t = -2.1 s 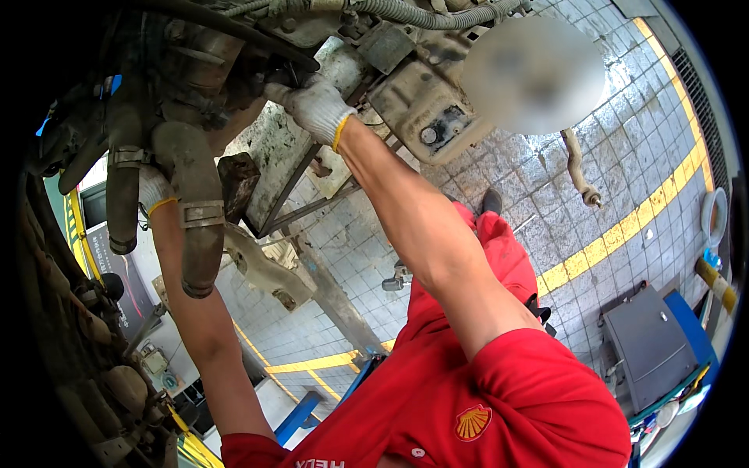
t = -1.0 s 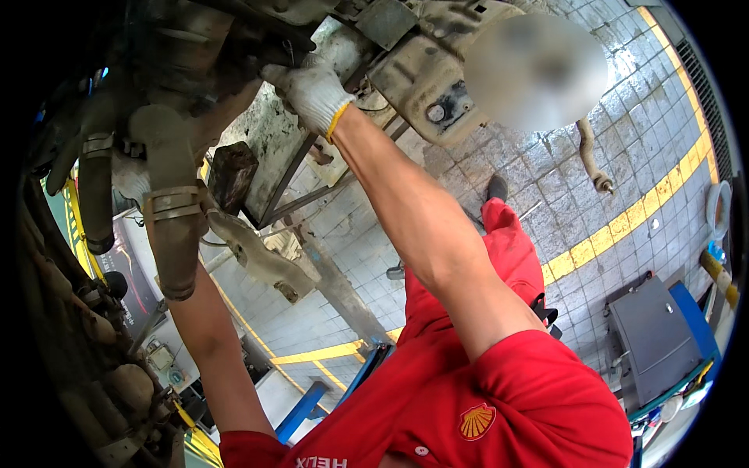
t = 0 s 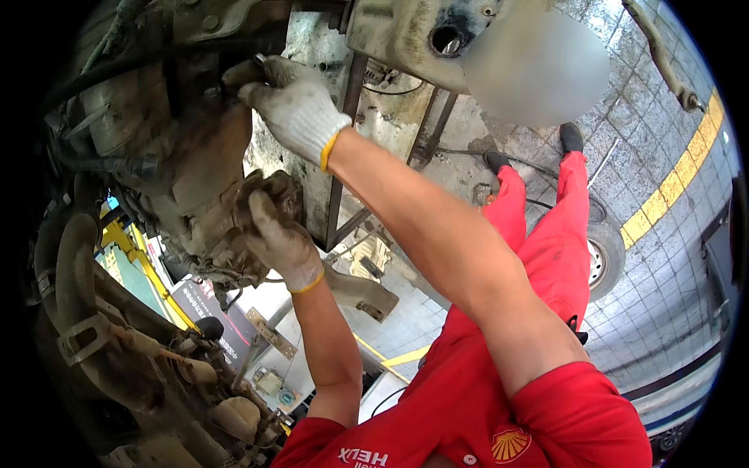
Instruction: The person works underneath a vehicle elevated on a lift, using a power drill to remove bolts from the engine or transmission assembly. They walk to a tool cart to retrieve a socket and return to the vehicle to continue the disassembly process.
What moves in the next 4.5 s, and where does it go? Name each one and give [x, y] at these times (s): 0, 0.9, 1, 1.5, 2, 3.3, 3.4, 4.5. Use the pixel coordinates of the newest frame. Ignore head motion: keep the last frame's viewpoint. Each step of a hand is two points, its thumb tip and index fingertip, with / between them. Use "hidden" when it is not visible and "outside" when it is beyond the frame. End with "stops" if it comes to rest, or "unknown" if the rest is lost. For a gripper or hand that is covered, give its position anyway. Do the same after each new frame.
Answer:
steel combination wrench: [267, 63] [338, 88] [329, 83] [300, 91] hidden [328, 123] [328, 124] [319, 125]
left hand: [249, 198]/[252, 176] [293, 130]/[315, 122] [291, 104]/[312, 95] [273, 95]/[292, 82] [262, 96]/[278, 87] [338, 117]/[325, 119] [338, 112]/[322, 114] [324, 109]/[321, 118]
right hand: [243, 92]/[236, 82] [359, 86]/[359, 79] [334, 82]/[333, 79] [315, 90]/[313, 95] [290, 99]/[280, 92] [307, 94]/[280, 76] [309, 97]/[285, 80] [377, 131]/[384, 123]

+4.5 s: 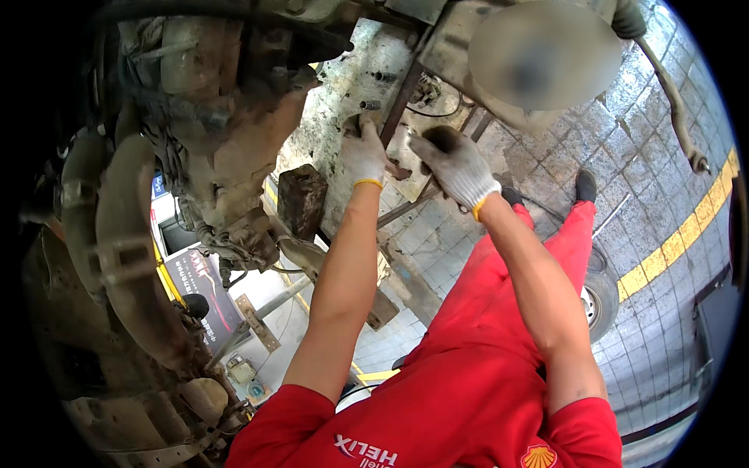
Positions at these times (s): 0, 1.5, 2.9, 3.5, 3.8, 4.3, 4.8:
steel combination wrench: [358, 126] [405, 201] hidden hidden hidden hidden hidden
left hand: [367, 112]/[360, 120] [399, 189]/[406, 204] [446, 200]/[448, 201] [633, 185]/[630, 178] [725, 202]/[713, 201] unknown
right hand: [420, 144]/[426, 138] [437, 205]/[432, 204] [675, 260]/[670, 262] [698, 272]/[693, 273] unknown

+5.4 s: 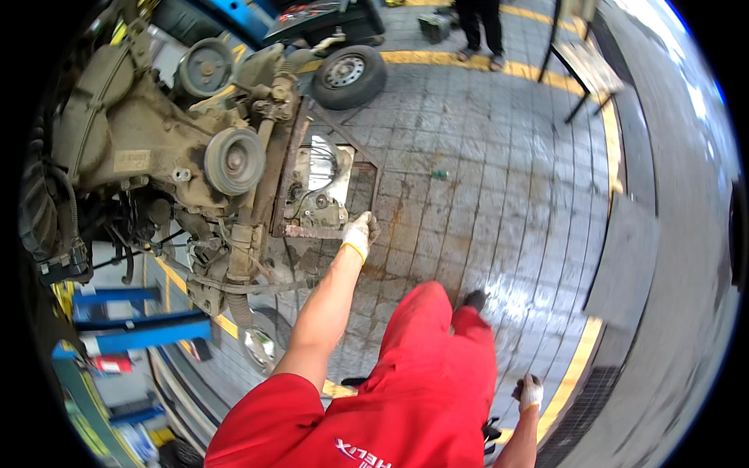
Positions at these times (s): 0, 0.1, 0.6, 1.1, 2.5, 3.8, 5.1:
left hand: [369, 211]/[370, 215] [360, 201]/[361, 204] [321, 176]/[328, 179] [417, 230]/[411, 231] outside [512, 141]/[517, 143] [356, 14]/[359, 22]
right hand: [528, 376]/[525, 375] [553, 355]/[550, 355] [527, 261]/[524, 265] [544, 282]/[542, 286] [615, 123]/[614, 128] outside outside

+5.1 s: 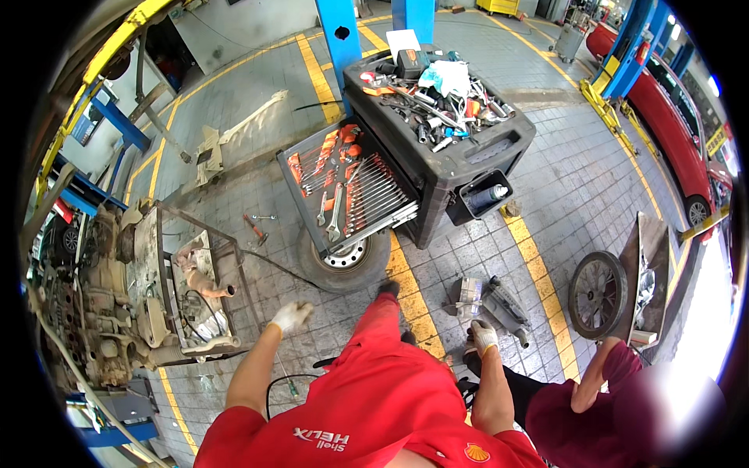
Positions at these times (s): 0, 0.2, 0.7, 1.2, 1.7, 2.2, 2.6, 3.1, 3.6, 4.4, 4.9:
black tool cart drawer with socket set: [382, 145] [382, 145] [382, 145] [382, 145] [370, 146] [346, 161] [330, 170] [332, 168] [328, 168] [344, 154] [344, 154]
left hand: [311, 307]/[310, 310] [334, 261]/[336, 264] [362, 207]/[363, 211] [403, 169]/[402, 173] [395, 172]/[401, 179] [343, 202]/[344, 214] [319, 208]/[310, 230] [319, 213]/[308, 234] [317, 215]/[308, 236] [265, 253]/[265, 258] [171, 271]/[170, 282]
right hand: [473, 322]/[470, 325] [473, 336]/[470, 339] [476, 321]/[472, 324] [476, 304]/[473, 309] [478, 303]/[476, 307] [477, 292]/[476, 296] [472, 281]/[470, 285] [473, 253]/[471, 259] [478, 271]/[474, 271] [466, 302]/[465, 306] [432, 315]/[434, 320]

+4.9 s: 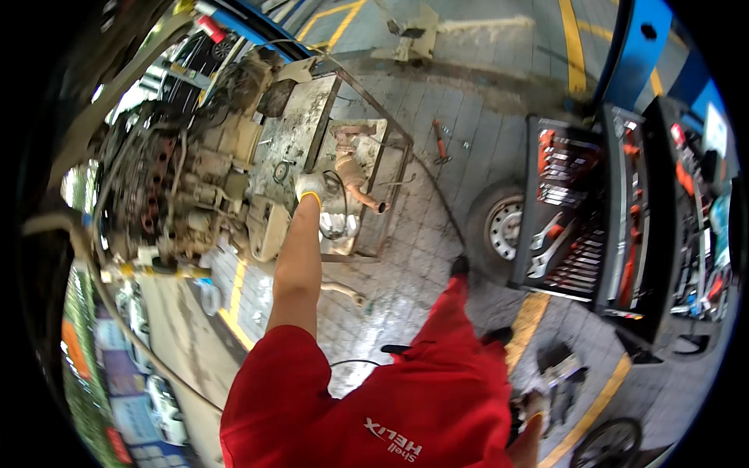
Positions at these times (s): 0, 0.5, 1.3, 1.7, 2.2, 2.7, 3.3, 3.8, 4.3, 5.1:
small steel socket: hidden hidden hidden [374, 364] [373, 438] hidden hidden [310, 449] [242, 393] hidden
left hand: [325, 163]/[316, 170] [293, 163]/[285, 171] [332, 184]/[336, 185] [372, 366]/[376, 359] [374, 435]/[383, 436] [375, 454]/[389, 453] [359, 461]/[364, 462] [307, 447]/[315, 451] [242, 391]/[247, 393] [252, 377]/[258, 384]
right hand: [530, 388]/[527, 392] [493, 300]/[493, 299] [507, 305]/[505, 305] [488, 304]/[490, 303] [395, 338]/[397, 334] [318, 407]/[323, 403] [285, 394]/[290, 387] [303, 380]/[308, 374] [326, 409]/[327, 413] [232, 300]/[240, 298]

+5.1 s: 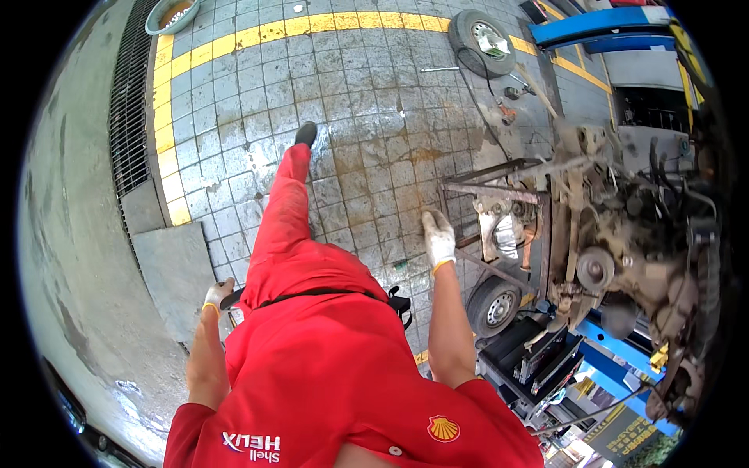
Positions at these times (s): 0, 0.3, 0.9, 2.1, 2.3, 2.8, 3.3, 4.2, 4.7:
long chrome extension bar: [442, 69] [442, 69] [442, 69] [442, 69] [431, 71] [465, 60] stops
chrome deep socket: hidden hidden hidden [457, 68] [454, 70] [484, 65] [498, 58] stops
left hand: [229, 279]/[231, 293] [232, 169]/[227, 187] outside [460, 48]/[457, 51] [457, 48]/[454, 51] [466, 58]/[460, 55] [469, 59]/[465, 60] stops
right hand: [426, 214]/[424, 213] [465, 159]/[462, 160] [502, 41]/[496, 45] [448, 65]/[447, 71] [443, 70]/[446, 79] [474, 64]/[471, 65] [497, 58]/[491, 66] [519, 87]/[514, 87] [507, 64]/[504, 68]

